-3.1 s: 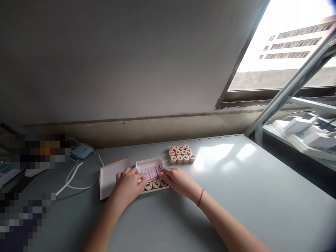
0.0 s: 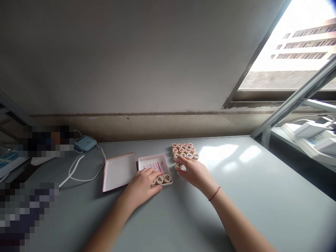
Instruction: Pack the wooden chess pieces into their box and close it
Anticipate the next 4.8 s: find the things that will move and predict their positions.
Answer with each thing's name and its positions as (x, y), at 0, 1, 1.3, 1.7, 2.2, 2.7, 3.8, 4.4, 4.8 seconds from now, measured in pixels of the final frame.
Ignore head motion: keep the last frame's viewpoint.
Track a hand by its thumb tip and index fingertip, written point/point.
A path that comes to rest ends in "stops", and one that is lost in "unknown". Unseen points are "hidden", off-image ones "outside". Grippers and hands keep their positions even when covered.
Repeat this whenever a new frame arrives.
wooden chess piece, black character: (152, 181) (152, 181) (152, 181) (152, 182) (153, 172) (157, 168) (187, 163) stops
left hand: (160, 186)/(164, 176) (162, 190)/(162, 174) (161, 188)/(154, 183) (152, 184)/(154, 185) (156, 174)/(155, 175) (160, 170)/(159, 168) (166, 177)/(168, 170) (164, 176)/(167, 173) (163, 175)/(164, 172)
right hand: (181, 167)/(178, 164) (178, 164)/(179, 164) (168, 168)/(169, 171) (172, 172)/(167, 175) (170, 175)/(164, 170) (186, 159)/(186, 166) (190, 161)/(194, 168) (187, 167)/(197, 170) (187, 167)/(197, 171)

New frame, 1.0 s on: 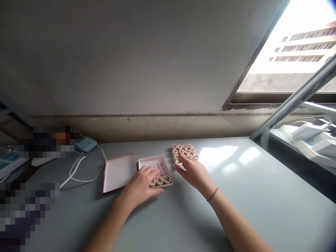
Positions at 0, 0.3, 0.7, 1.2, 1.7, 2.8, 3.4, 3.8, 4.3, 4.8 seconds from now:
wooden chess piece, black character: (153, 182) (153, 182) (152, 183) (153, 173) (157, 169) (187, 164) stops
wooden chess piece, black character: (160, 181) (160, 181) (160, 181) (160, 181) (160, 181) hidden hidden hidden (160, 181) (161, 171)
left hand: (162, 191)/(162, 175) (161, 189)/(154, 184) (152, 185)/(154, 186) (156, 175)/(155, 176) (160, 171)/(159, 169) (165, 178)/(168, 171) (164, 177)/(167, 174) (163, 176)/(164, 174) (161, 181)/(160, 185) (162, 173)/(162, 170)
right hand: (178, 165)/(179, 165) (168, 169)/(169, 172) (172, 173)/(167, 176) (170, 176)/(164, 171) (185, 160)/(186, 167) (190, 162)/(194, 169) (187, 168)/(196, 171) (187, 168)/(196, 172) (174, 176)/(169, 182) (169, 172)/(165, 171)

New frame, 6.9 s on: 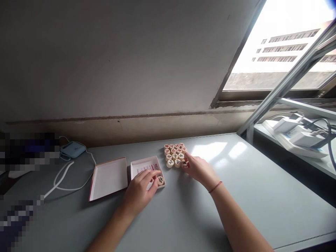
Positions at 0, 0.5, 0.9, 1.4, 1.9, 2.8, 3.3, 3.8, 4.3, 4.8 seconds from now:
folded plastic chessboard sheet: (146, 170) (146, 170) (146, 170) (146, 170) (146, 170) (146, 170) (146, 170) (146, 170) (146, 170) (143, 179)
wooden chess piece, black character: (161, 181) (161, 181) (162, 183) (162, 181) (157, 174) (160, 176) (191, 162) stops
left hand: (156, 179)/(162, 175) (158, 178)/(158, 180) (160, 184)/(162, 183) (160, 184)/(165, 184) (157, 177)/(158, 172) (159, 179)/(159, 173) (158, 182)/(162, 179) (157, 184)/(161, 184) (150, 196)/(147, 191) (139, 193)/(133, 186)
right hand: (187, 167)/(185, 161) (173, 171)/(166, 170) (168, 177)/(161, 180) (169, 179)/(164, 183) (178, 161)/(177, 162) (158, 181)/(159, 182) (193, 161)/(195, 163) (192, 168)/(197, 167) (187, 161)/(195, 168) (149, 173)/(147, 171)

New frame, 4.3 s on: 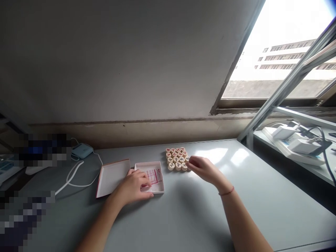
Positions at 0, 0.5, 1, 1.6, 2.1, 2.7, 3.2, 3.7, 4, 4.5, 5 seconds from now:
white box base: (149, 178) (148, 179) (148, 177) (150, 174) (153, 165) stops
red-edged box lid: (114, 178) (114, 178) (114, 178) (119, 175) (124, 170) stops
folded plastic chessboard sheet: (150, 177) (146, 178) (173, 182) (183, 181) (181, 179) stops
left hand: (152, 195)/(150, 191) (142, 192)/(137, 186) (139, 183)/(138, 178) (140, 189)/(140, 188) (144, 177)/(142, 180) (151, 191)/(150, 199) (149, 183)/(148, 192) (150, 185)/(147, 195) stops
right hand: (187, 164)/(194, 170) (151, 174)/(149, 172) (180, 172)/(180, 176) (181, 186)/(178, 183) (157, 189)/(159, 193) (157, 190)/(159, 195) (155, 187)/(157, 190) (156, 188)/(159, 193) (155, 187)/(160, 193) (156, 187)/(160, 192) (166, 187)/(171, 190)

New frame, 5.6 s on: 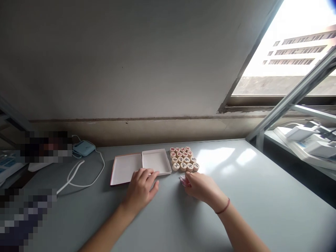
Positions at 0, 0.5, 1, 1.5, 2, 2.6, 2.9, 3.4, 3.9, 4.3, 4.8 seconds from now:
white box base: (156, 162) (156, 178) (159, 181) (160, 184) (160, 188) (162, 194) (161, 196) (160, 196) (161, 197) stops
folded plastic chessboard sheet: (186, 183) (157, 183) (150, 185) (158, 196) stops
wooden chess piece, red character: (172, 150) (172, 150) (172, 150) hidden hidden (150, 180) (148, 181) stops
wooden chess piece, red character: hidden hidden hidden hidden hidden (178, 150) (178, 150) (178, 150) (175, 150) (173, 150) (170, 150)
left hand: (155, 181)/(158, 177) (154, 200)/(161, 199) (142, 175)/(146, 167) (141, 176)/(149, 170) (143, 180)/(149, 170) (147, 182)/(151, 173) (146, 183)/(148, 176) (144, 183)/(148, 178) (144, 183)/(149, 181) (144, 185)/(149, 184) (146, 187)/(151, 179)
right hand: (191, 184)/(191, 188) (161, 181)/(163, 186) (157, 187)/(154, 181) (170, 150)/(171, 149) (169, 151)/(166, 150) (156, 180)/(151, 178) (157, 182)/(153, 180) (151, 183)/(147, 184) (170, 157)/(168, 155) (176, 151)/(175, 147) (165, 150)/(165, 145)

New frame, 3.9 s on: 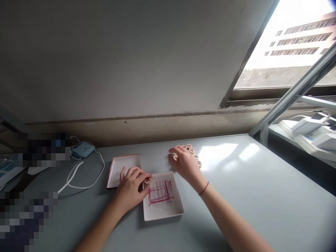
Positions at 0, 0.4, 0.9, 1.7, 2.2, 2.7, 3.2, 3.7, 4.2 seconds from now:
wooden chess piece, red character: (176, 148) (173, 148) (171, 148) (159, 182) (157, 181) (154, 181) (154, 182) (151, 183) hidden
wooden chess piece, red character: hidden hidden hidden (184, 148) (184, 148) (184, 148) (184, 146) (170, 151) (163, 178)
left hand: (145, 183)/(150, 180) (144, 185)/(150, 183) (147, 187)/(152, 179) (157, 185)/(160, 183) (148, 187)/(154, 175) (151, 185)/(154, 176) (154, 185)/(156, 179) (161, 181)/(156, 162) (162, 185)/(165, 179)
right hand: (171, 156)/(169, 153) (177, 149)/(176, 145) (166, 148)/(165, 143) (163, 177)/(162, 177) (163, 184)/(157, 184) (161, 183)/(158, 181) (182, 148)/(183, 147) (168, 150)/(168, 145) (171, 168)/(169, 164)

